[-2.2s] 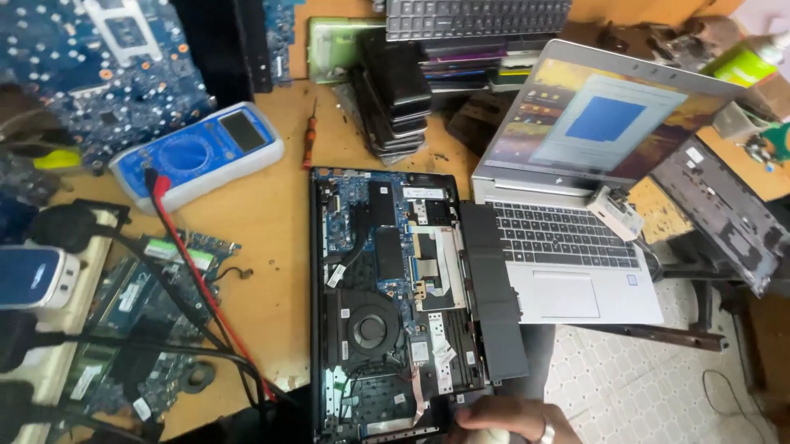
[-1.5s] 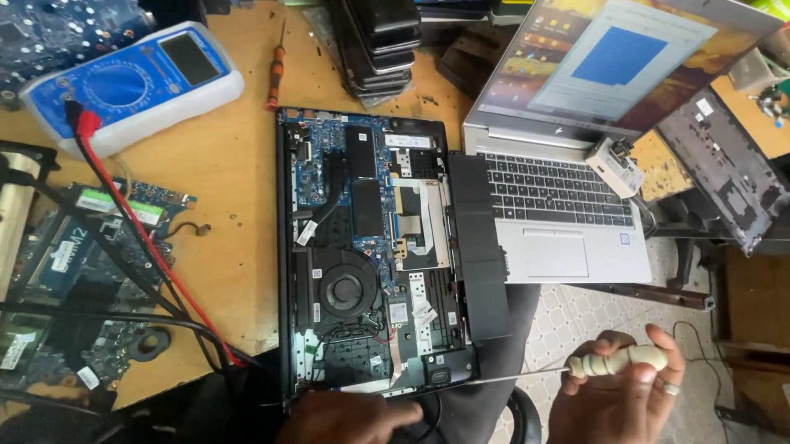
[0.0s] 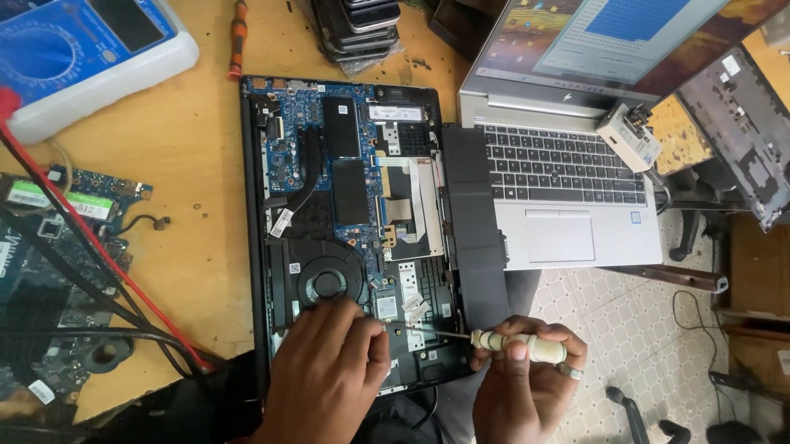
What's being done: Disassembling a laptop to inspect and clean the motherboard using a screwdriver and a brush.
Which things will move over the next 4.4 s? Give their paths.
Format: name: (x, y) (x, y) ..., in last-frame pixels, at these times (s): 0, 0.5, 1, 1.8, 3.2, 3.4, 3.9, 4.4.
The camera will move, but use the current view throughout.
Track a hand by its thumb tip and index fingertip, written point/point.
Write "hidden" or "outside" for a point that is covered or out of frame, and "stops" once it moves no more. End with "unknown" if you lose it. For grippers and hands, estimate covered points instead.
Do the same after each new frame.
white-handled screwdriver: (489, 340) (499, 378) (480, 376) (478, 369) (440, 343) (434, 343) (435, 334) (441, 319)
left hand: (374, 332)/(367, 345) (355, 357)/(357, 359) (381, 358)/(362, 360) (391, 412)/(369, 351) (369, 364)/(372, 351) stops
right hand: (521, 346)/(542, 336) (592, 390)/(538, 369) (510, 393)/(553, 377) (542, 381)/(519, 358) (496, 376)/(475, 369) (489, 387)/(479, 374) (490, 367)/(491, 363) (419, 342)/(430, 280)

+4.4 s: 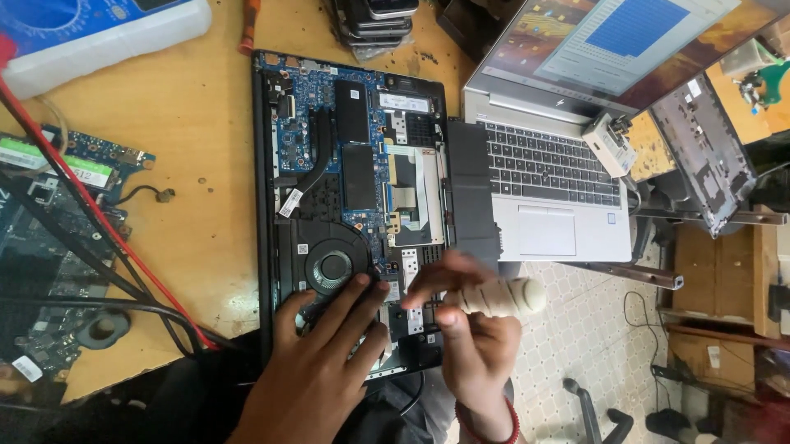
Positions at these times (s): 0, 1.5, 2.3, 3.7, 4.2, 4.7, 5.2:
white-handled screwdriver: (469, 298) (541, 299) (492, 285) (533, 302) (558, 311) (499, 287) (460, 301)
small Wi-Fi card with white label: (393, 291) (393, 291) (393, 291) (395, 297) (408, 284) (412, 308) (413, 333)
left hand: (374, 348)/(379, 338) (397, 394)/(385, 328) (395, 348)/(384, 305) (412, 317)/(385, 291) (418, 305)/(411, 309) (409, 318)/(405, 295) (403, 332)/(412, 325)
right hand: (449, 319)/(458, 262) (477, 303)/(474, 298) (456, 316)/(450, 319) (491, 325)/(483, 323) (511, 329)/(503, 324) (457, 322)/(444, 328) (427, 335)/(423, 346)

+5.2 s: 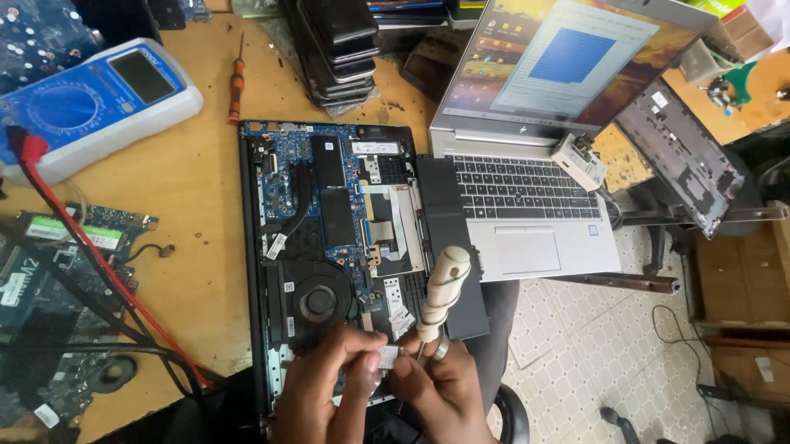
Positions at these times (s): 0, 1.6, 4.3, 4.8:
white-handled screwdriver: (431, 323) (306, 237) (335, 206) (335, 206)
small Wi-Fi card with white label: (388, 356) (317, 368) hidden hidden
left hand: (373, 355)/(387, 349) (307, 374)/(312, 350) unknown
right hand: (401, 358)/(401, 369) (321, 276)/(350, 301) (624, 134)/(624, 132) (744, 163)/(756, 161)

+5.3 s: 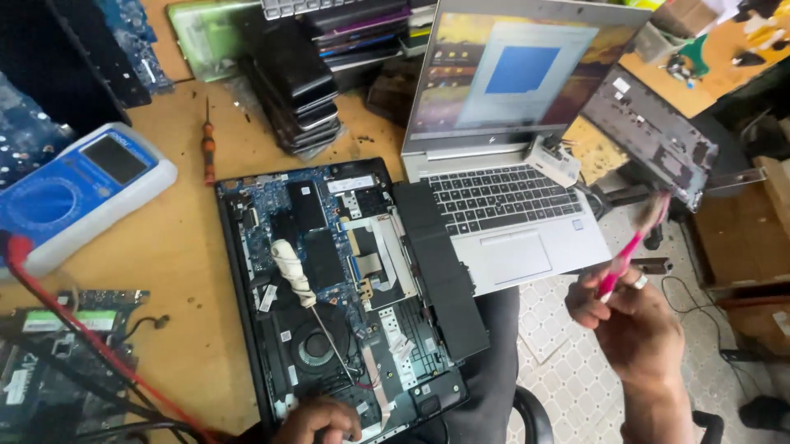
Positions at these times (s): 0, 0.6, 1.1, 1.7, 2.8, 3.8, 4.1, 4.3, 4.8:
pink toothbrush: (630, 248) (424, 342) (429, 333) (425, 326) (429, 325) (412, 319) stops
right hand: (606, 289)/(584, 288) (468, 364)/(450, 337) (457, 335)/(456, 325) (450, 320)/(450, 316) (450, 326)/(450, 321) (443, 314)/(437, 308) (439, 318)/(432, 310) (438, 316)/(434, 311) (442, 313)/(439, 307)

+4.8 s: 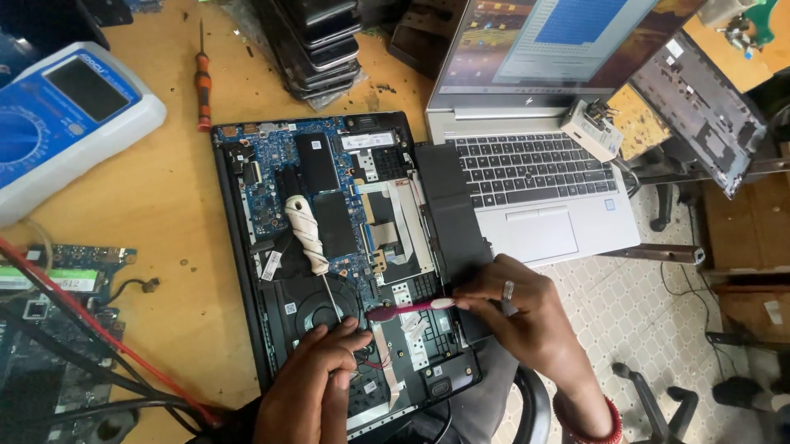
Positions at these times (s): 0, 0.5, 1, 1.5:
small Wi-Fi card with white label: hidden hidden (328, 372) (309, 390)
pink toothbrush: (426, 306) (421, 259) (467, 294) (365, 370)
left hand: (338, 366)/(360, 372) (337, 366)/(358, 375) (319, 374)/(335, 336) (288, 396)/(311, 324)
right hand: (463, 298)/(460, 292) (454, 271)/(455, 267) (493, 333)/(477, 309) (393, 398)/(400, 392)

